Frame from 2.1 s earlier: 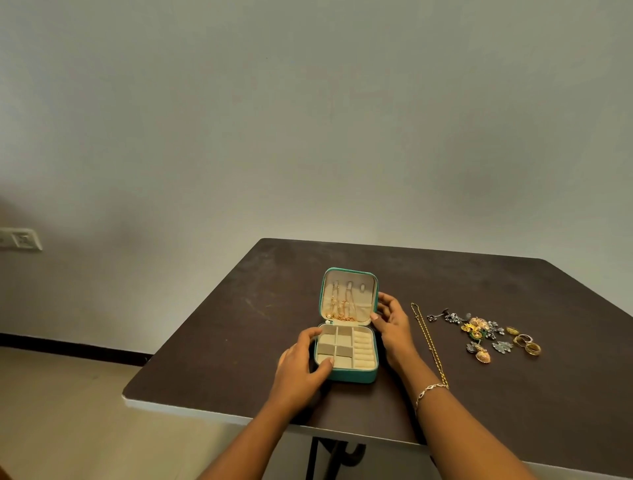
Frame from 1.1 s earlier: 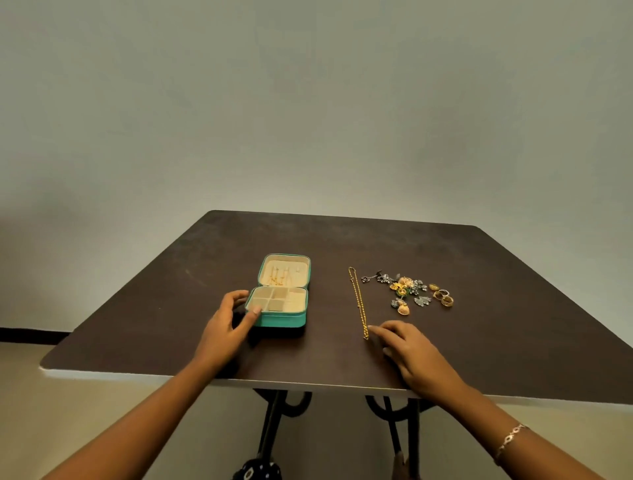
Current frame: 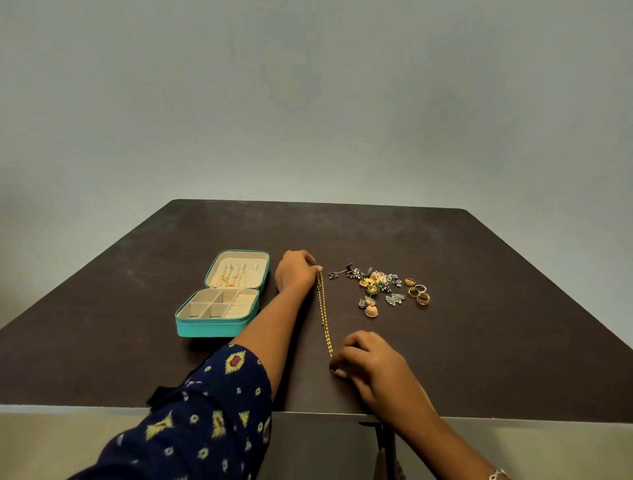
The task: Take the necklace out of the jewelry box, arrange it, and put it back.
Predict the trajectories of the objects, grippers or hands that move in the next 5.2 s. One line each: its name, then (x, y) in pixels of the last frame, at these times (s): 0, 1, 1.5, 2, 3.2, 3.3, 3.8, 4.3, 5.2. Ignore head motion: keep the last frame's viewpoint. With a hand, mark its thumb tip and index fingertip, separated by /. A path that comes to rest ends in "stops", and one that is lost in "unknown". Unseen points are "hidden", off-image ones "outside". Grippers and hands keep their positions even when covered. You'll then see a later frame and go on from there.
gold chain necklace: (324, 317) (318, 300) (321, 268) (340, 255) (263, 413) (290, 433) (236, 473) (223, 472) (274, 379)
left hand: (319, 267)/(315, 265) (300, 247)/(305, 250) (328, 212)/(329, 217) (349, 183)/(353, 194) (255, 283)/(262, 271) (259, 299)/(267, 290) (274, 368)/(282, 354) (268, 377)/(283, 382) (238, 369)/(251, 357)
right hand: (339, 369)/(332, 366) (339, 368)/(340, 368) (341, 366)/(342, 368) (314, 367)/(319, 320) (334, 363)/(301, 363) (334, 361)/(298, 356) (264, 452)/(231, 397) (242, 479)/(241, 401) (331, 352)/(312, 349)

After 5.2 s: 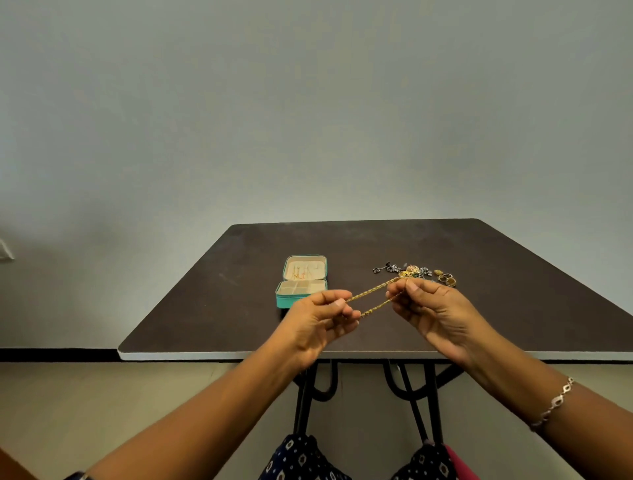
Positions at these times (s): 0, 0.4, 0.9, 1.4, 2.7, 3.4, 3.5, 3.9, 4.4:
gold chain necklace: (374, 299) (393, 312) (344, 270) (311, 253) (314, 268) (316, 265) (316, 266) (354, 270) (354, 270)
left hand: (344, 305)/(353, 296) (309, 307)/(304, 281) (317, 324)/(307, 313) (313, 320)/(304, 323) stops
right hand: (403, 286)/(392, 285) (380, 289)/(376, 296) (335, 252)/(333, 258) (314, 234)/(313, 238) (317, 261)/(314, 252) (322, 257)/(317, 250) (320, 258)/(316, 253) (314, 249)/(314, 244) (321, 243)/(314, 235)

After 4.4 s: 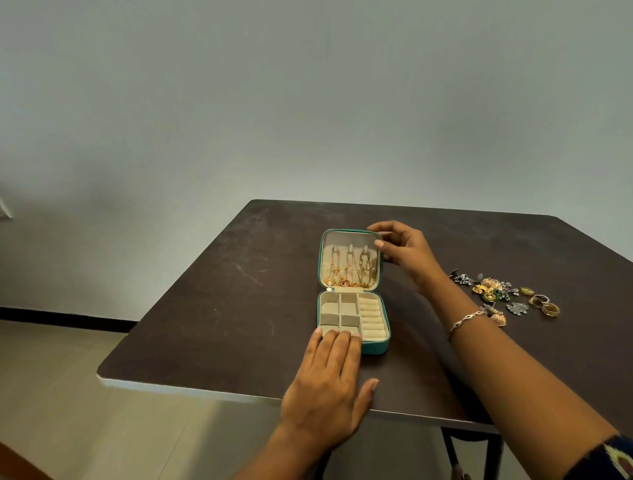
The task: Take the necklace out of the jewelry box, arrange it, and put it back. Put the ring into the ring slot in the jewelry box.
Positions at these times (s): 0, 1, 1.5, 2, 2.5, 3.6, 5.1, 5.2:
teal jewelry box: (352, 293) (400, 298) (408, 306) (413, 308) (411, 308) (415, 308) (405, 298) (405, 298)
gold ring: (551, 309) (551, 309) (551, 309) (551, 309) (554, 308) hidden (409, 314) (411, 317)
left hand: (369, 366)/(349, 346) (385, 377)/(350, 307) (414, 308)/(375, 281) (410, 309)/(380, 288) (412, 313)/(376, 289) (411, 314)/(405, 307) (404, 320)/(399, 297) (403, 320)/(401, 298)
right hand: (376, 241)/(368, 230) (428, 263)/(417, 254) (430, 278)/(420, 266) (470, 309)/(455, 294) (556, 308)/(552, 298) (451, 320)/(438, 297) (410, 314)/(412, 313) (413, 317)/(415, 316)

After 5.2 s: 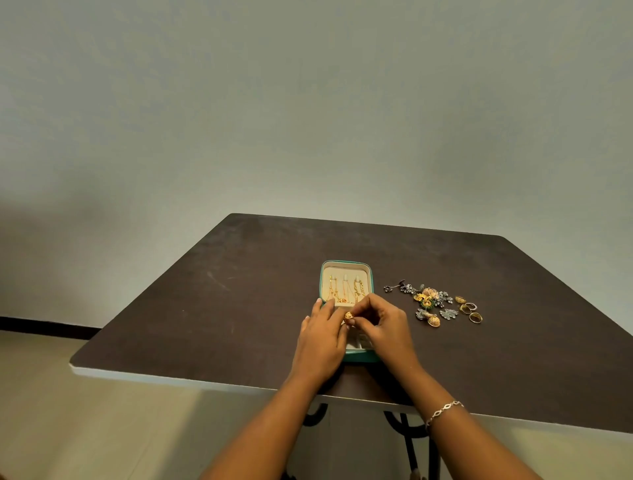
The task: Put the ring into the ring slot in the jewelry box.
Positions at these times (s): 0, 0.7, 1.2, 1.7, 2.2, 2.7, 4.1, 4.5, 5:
gold ring: (349, 317) (364, 305) (363, 312) stops
gold ring: (476, 318) (476, 318) (476, 318) (476, 318) (476, 318) (476, 318) (473, 320) (475, 315) (355, 312)
left hand: (344, 321)/(346, 302) (346, 320)/(338, 291) (346, 318)/(338, 291) (345, 318)/(337, 292) (345, 318)/(337, 292) (345, 319)/(336, 292) (342, 320)/(338, 299) (344, 320)/(342, 300) (357, 324)/(348, 315)
right hand: (352, 317)/(353, 316) (367, 307)/(366, 301) (365, 313)/(363, 307) (363, 310)/(358, 304) (362, 310)/(354, 306) (368, 309)/(358, 307) (474, 316)/(479, 311) (480, 316)/(476, 315) (360, 312)/(362, 311)

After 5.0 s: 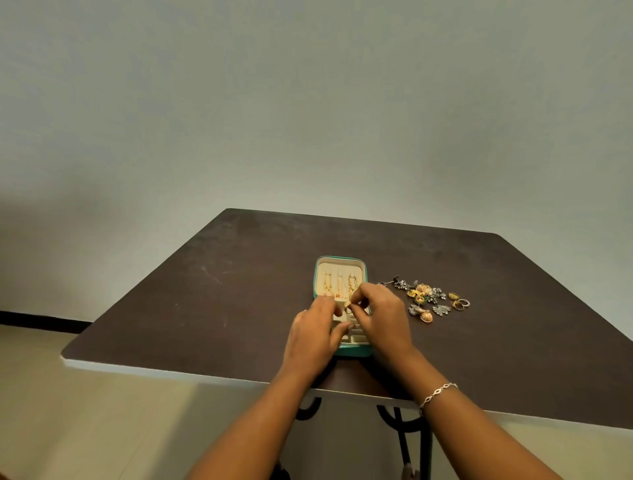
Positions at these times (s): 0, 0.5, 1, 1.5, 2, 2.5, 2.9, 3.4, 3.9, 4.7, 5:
gold ring: (347, 307) (346, 316) (345, 317) (356, 309) (355, 314) stops
gold ring: (458, 306) (458, 306) (458, 306) (458, 306) (458, 306) (458, 306) (458, 306) (457, 304) (455, 302) (348, 321) (347, 318)
right hand: (352, 306)/(354, 306) (346, 319)/(339, 308) (351, 319)/(347, 312) (365, 308)/(358, 303) (359, 313)/(352, 306) (373, 311)/(362, 304) (462, 311)/(460, 306) (456, 304)/(454, 298) (452, 305)/(457, 301) (352, 325)/(353, 319) (345, 326)/(348, 317)

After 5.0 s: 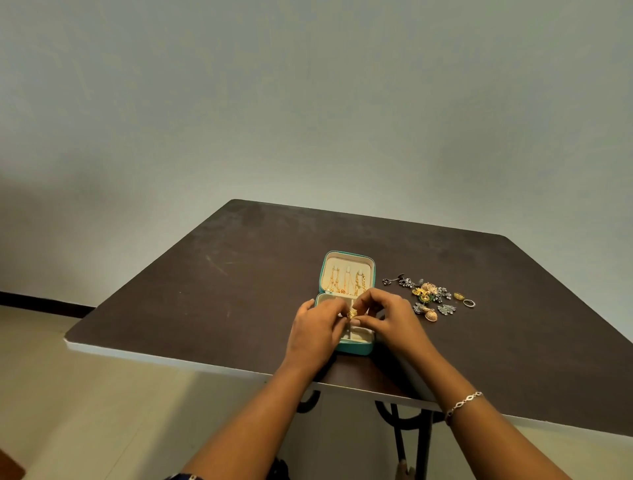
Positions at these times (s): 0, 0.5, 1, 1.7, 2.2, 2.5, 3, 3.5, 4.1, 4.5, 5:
gold ring with oval face: (458, 296) (458, 296) (458, 296) (458, 296) (458, 296) (458, 296) (460, 298) (374, 299) (349, 315) (357, 313) (361, 319)
right hand: (350, 322)/(354, 313) (354, 313)/(353, 308) (365, 318)/(365, 311) (365, 319)/(364, 314) (390, 306)/(382, 301) (468, 305)/(464, 300) (464, 296)/(461, 298) (374, 299)/(372, 301) (354, 316)/(351, 308) (359, 310)/(358, 306) (364, 318)/(358, 312)

